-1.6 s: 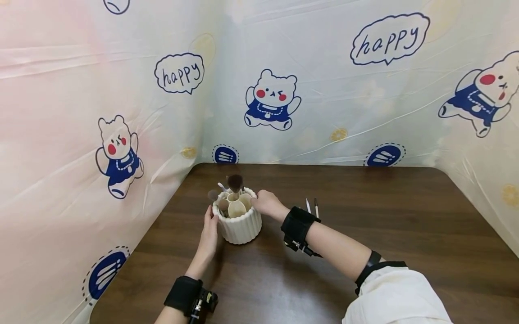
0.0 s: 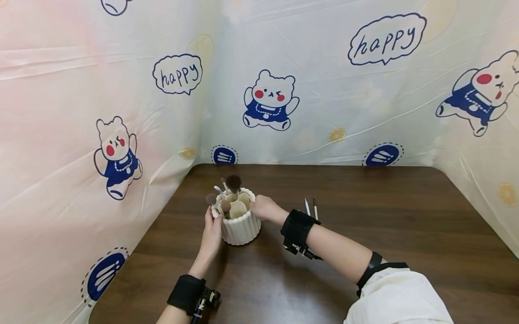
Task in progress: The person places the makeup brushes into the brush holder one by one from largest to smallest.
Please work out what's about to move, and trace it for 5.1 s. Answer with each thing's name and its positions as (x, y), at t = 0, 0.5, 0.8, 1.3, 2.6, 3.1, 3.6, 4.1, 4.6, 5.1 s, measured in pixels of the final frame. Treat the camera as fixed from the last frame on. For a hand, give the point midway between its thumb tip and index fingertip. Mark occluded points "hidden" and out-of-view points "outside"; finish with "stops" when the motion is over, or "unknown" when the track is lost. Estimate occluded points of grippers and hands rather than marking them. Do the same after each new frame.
right hand: (247, 208) (245, 206) (246, 204) (245, 204) (255, 193) (279, 189) (299, 191) (304, 197) stops

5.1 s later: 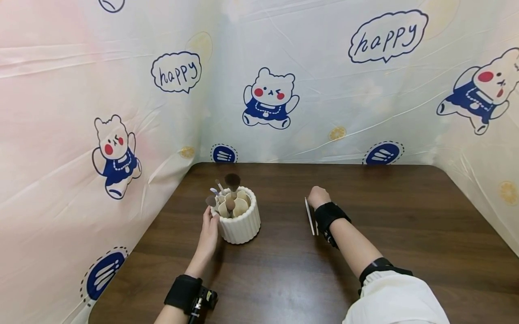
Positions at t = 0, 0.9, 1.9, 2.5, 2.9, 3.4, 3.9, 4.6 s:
thin cream brush with dark tip: (316, 223) (316, 224) hidden (321, 177) (314, 181) (298, 170) (277, 168) (258, 171)
right hand: (304, 200) (307, 203) (309, 198) (314, 181) (307, 163) (293, 153) (273, 152) (252, 157)

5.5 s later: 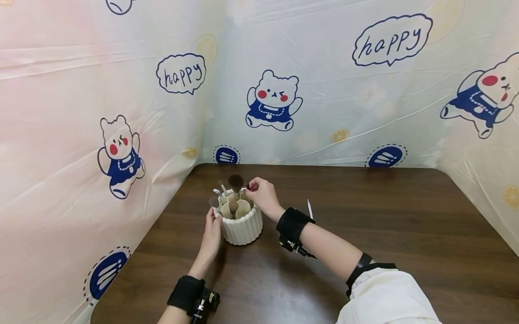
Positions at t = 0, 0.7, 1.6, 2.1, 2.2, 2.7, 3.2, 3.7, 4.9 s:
right hand: (240, 191) (239, 196) (240, 195) (256, 181) (262, 180) (287, 188) (300, 198) (299, 204) (304, 198)

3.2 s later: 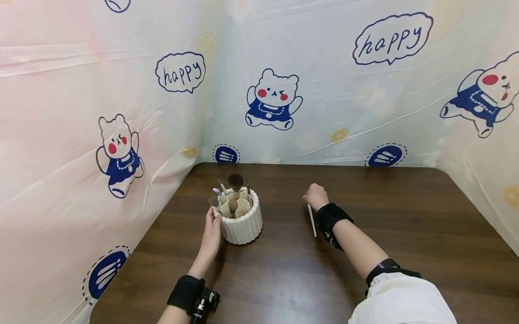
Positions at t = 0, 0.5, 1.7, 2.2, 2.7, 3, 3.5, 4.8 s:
thin lavender-white brush: (311, 218) (311, 218) (315, 210) (319, 189) (308, 168) (288, 166) (262, 176) (248, 195)
right hand: (300, 198) (299, 203) (304, 197) (310, 175) (297, 154) (274, 152) (244, 165) (236, 202)

